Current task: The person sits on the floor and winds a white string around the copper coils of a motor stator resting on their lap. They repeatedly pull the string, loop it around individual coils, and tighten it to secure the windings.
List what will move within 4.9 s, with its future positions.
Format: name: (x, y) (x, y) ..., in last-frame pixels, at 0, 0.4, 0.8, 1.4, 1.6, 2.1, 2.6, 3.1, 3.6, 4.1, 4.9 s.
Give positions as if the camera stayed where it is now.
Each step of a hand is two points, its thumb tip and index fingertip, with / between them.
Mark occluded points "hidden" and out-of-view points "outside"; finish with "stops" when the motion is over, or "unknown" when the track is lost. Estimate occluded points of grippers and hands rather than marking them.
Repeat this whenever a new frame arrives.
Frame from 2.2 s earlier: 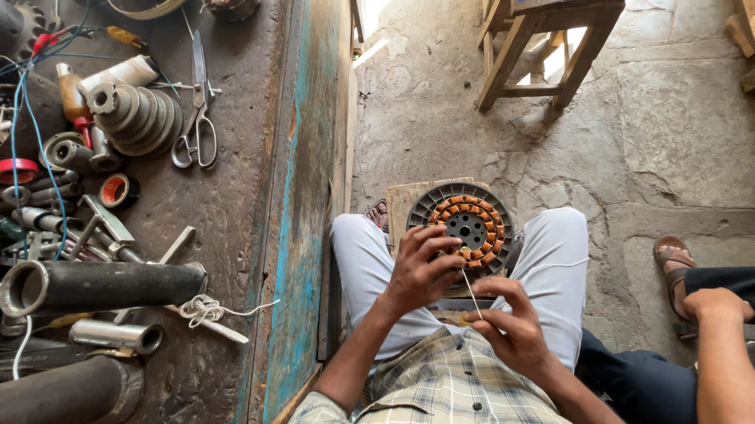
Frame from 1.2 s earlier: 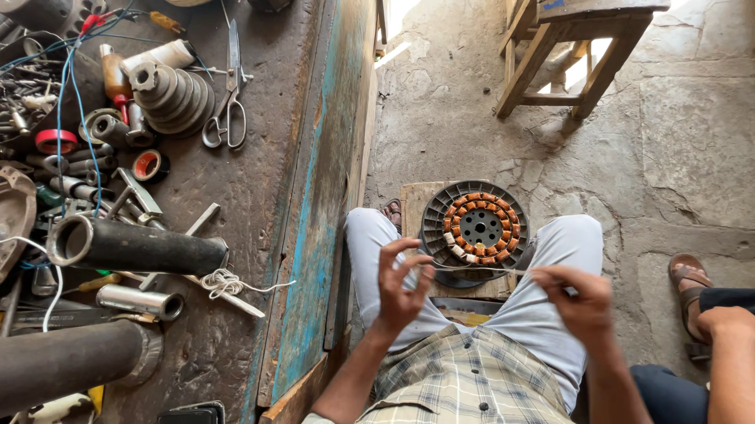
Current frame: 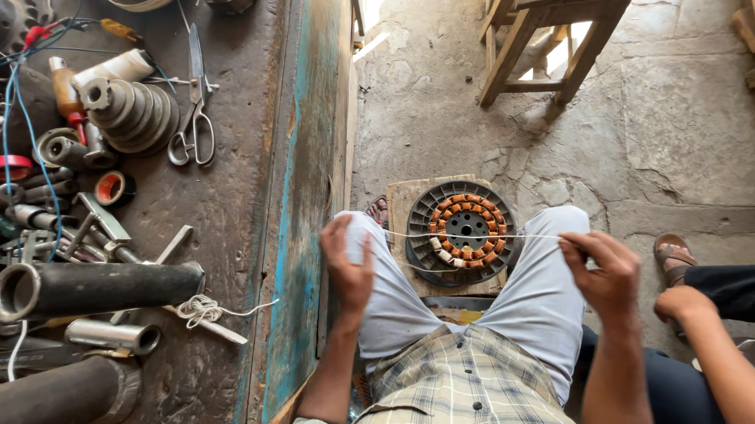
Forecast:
white string: (458, 236) (447, 280) (435, 245) (425, 242) (452, 244) (454, 268) (434, 234) (424, 239) (428, 241) (438, 248) (469, 262)
left hand: (367, 228)/(356, 214) (435, 278)/(438, 279) (363, 231)/(358, 222) (316, 222)/(323, 219) (439, 291)/(429, 252) (448, 306)/(443, 265) (394, 239)/(369, 213) (340, 216)/(332, 204) (345, 215)/(351, 212) (370, 228)/(373, 227) (469, 288)/(471, 253)
right hand: (554, 240)/(557, 232) (473, 290)/(475, 279) (514, 262)/(521, 258) (522, 259)/(528, 253) (474, 287)/(478, 277) (474, 284)/(481, 276) (518, 258)/(524, 256) (516, 259)/(522, 252) (517, 266)/(522, 260) (511, 270)/(514, 263) (482, 285)/(487, 278)

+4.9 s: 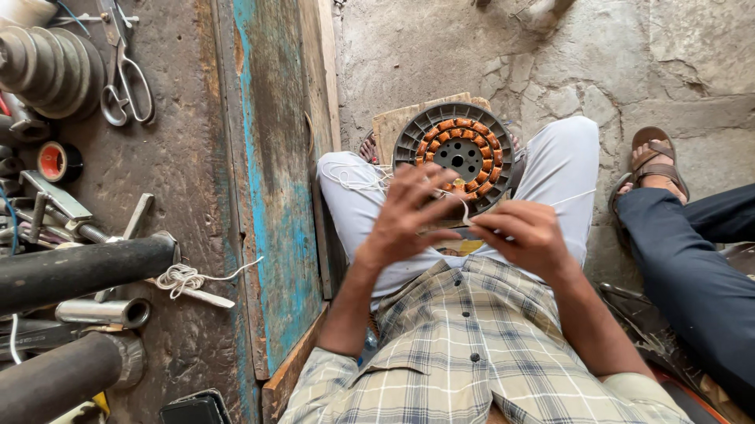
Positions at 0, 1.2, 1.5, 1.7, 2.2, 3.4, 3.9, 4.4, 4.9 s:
white string: (460, 204) (450, 232) (426, 199) (452, 205) (436, 203) (397, 200) (507, 236) (447, 204) (479, 220)
left hand: (461, 233)/(460, 194) (457, 240)/(455, 229) (343, 183)/(346, 180) (440, 239)/(432, 200) (373, 206)/(376, 201) (481, 287)/(491, 278) (496, 284)/(504, 275) (451, 225)/(455, 212) (465, 229)/(473, 215)
right hand: (476, 228)/(481, 220) (463, 239)/(466, 231) (515, 213)/(519, 205) (473, 233)/(477, 225) (513, 216)/(515, 206) (495, 242)/(462, 242) (589, 176)/(592, 149) (509, 229)/(494, 223) (507, 228)/(495, 216)

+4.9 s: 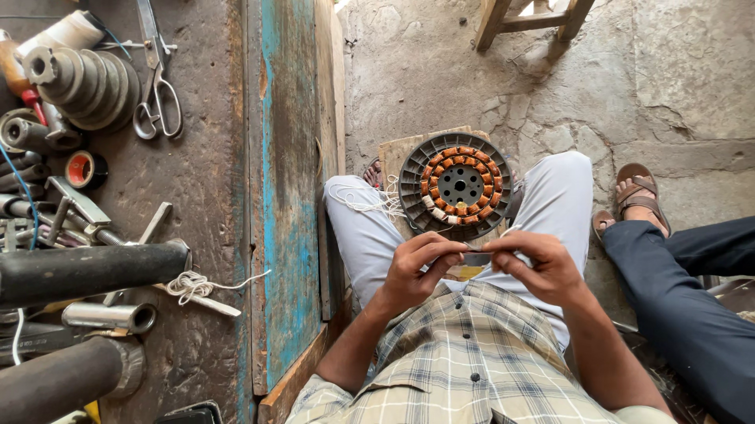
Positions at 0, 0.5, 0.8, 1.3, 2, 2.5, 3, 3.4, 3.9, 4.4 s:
white string: (472, 251) (498, 233) (516, 240) (520, 245) (511, 255) (478, 246) (454, 241) (456, 239) (458, 253) (471, 253)
left hand: (457, 259)/(465, 246) (480, 275)/(480, 255) (464, 274)/(463, 265) (479, 283)/(476, 274) (496, 273)/(494, 262) (462, 252)/(470, 244) (476, 268)/(487, 262) (478, 267)/(489, 261) (445, 257)/(445, 247) (458, 263)/(460, 253)
right hand: (498, 259)/(487, 248) (501, 243)/(494, 245) (537, 228)/(543, 223) (551, 253)/(550, 246) (523, 246)/(523, 237) (501, 271)/(511, 269) (484, 294)/(474, 289) (476, 294)/(467, 290) (493, 263)/(497, 255) (484, 259)/(491, 252)

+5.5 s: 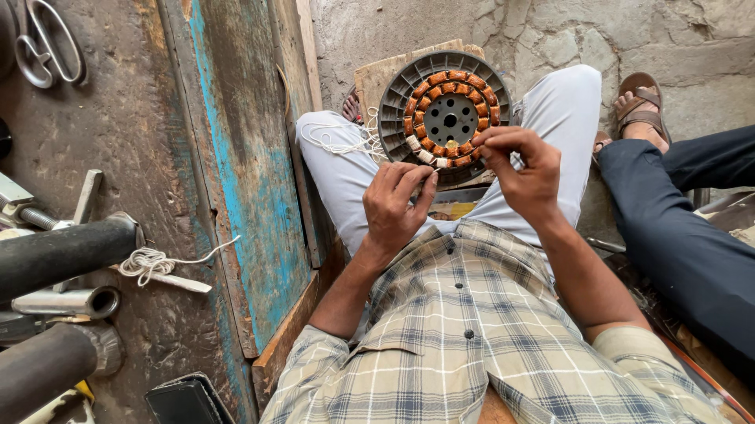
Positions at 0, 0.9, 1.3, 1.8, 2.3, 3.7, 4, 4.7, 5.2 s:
white string: (434, 170) (433, 170) (430, 170) (431, 163) (469, 159) (460, 163) (478, 161) (461, 168) (467, 171)
left hand: (434, 175)/(429, 171) (428, 175)/(425, 173) (427, 173)/(422, 170) (434, 176)/(434, 163) (447, 194)/(441, 187) (443, 201)/(455, 191) (452, 202)/(462, 200) (453, 200)/(460, 191) (461, 216)/(467, 204)
right hand: (481, 149)/(488, 144) (483, 147)/(493, 142) (473, 155)/(478, 149) (462, 149)/(461, 135) (457, 185)/(464, 178) (597, 139)/(575, 135) (549, 123)/(573, 86) (513, 178)/(503, 168) (512, 169)/(512, 153)

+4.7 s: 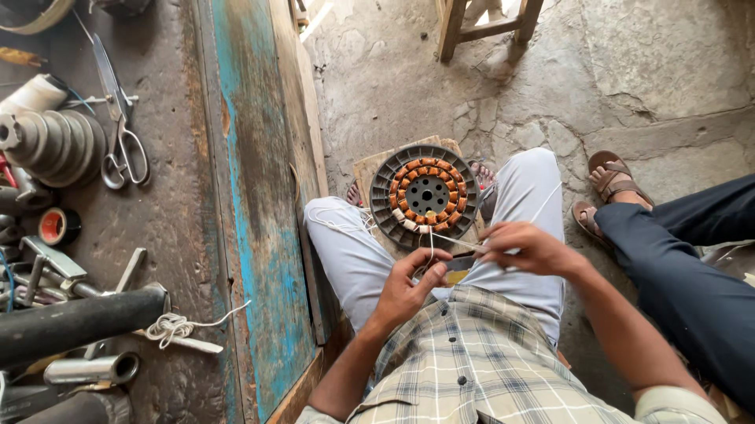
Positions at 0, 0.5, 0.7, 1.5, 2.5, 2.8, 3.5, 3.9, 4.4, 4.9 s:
white string: (446, 238) (451, 240) (477, 216) (463, 229) (471, 225) (463, 225) (470, 231) (464, 227) (441, 244) (415, 234)
left hand: (443, 267)/(449, 258) (450, 280)/(456, 269) (431, 272)/(448, 262) (444, 307)/(461, 279) (448, 365)/(473, 333) (444, 366)/(468, 335) (455, 363)/(477, 332) (450, 364)/(472, 333) (440, 309)/(469, 331) (437, 252)/(423, 225)
right hand: (493, 243)/(482, 235) (491, 236)/(489, 223) (587, 163)/(577, 165) (496, 232)/(502, 200) (523, 186)/(532, 154) (587, 200)/(564, 198) (571, 181)/(582, 160) (572, 215)/(571, 195) (454, 262)/(461, 251) (434, 263)/(435, 258)

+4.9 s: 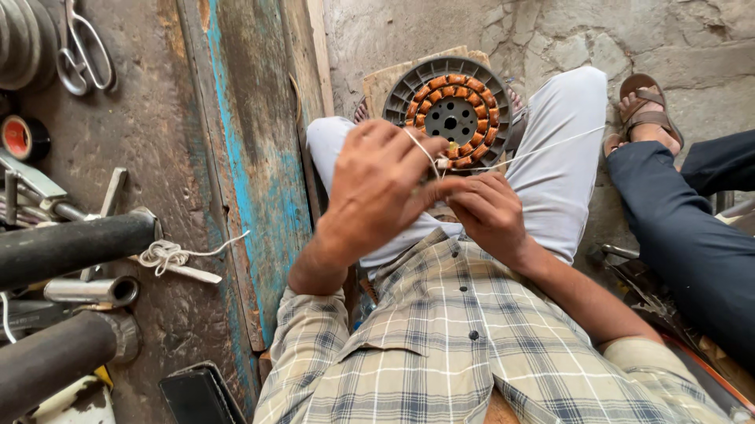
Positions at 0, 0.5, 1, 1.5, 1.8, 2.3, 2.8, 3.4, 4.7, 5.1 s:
white string: (434, 165) (452, 140) (454, 141) (455, 141) (456, 142) (456, 142) (460, 134) (463, 124) (513, 160) (508, 185)
left hand: (462, 189)/(446, 156) (426, 116)/(415, 113) (443, 180)/(450, 164) (444, 175)/(447, 164) (449, 174)/(445, 165) (448, 170)/(445, 162) (456, 173)/(444, 158) (455, 173)/(450, 164) (463, 175)/(451, 162) (462, 175)/(450, 166)
right hand: (450, 198)/(452, 192) (464, 189)/(467, 182) (466, 191)/(468, 186) (466, 193)/(468, 186) (465, 194)/(468, 187) (465, 195)/(468, 188) (459, 164)/(462, 160) (458, 144)/(463, 142) (519, 175)/(554, 109) (554, 195)/(552, 194)

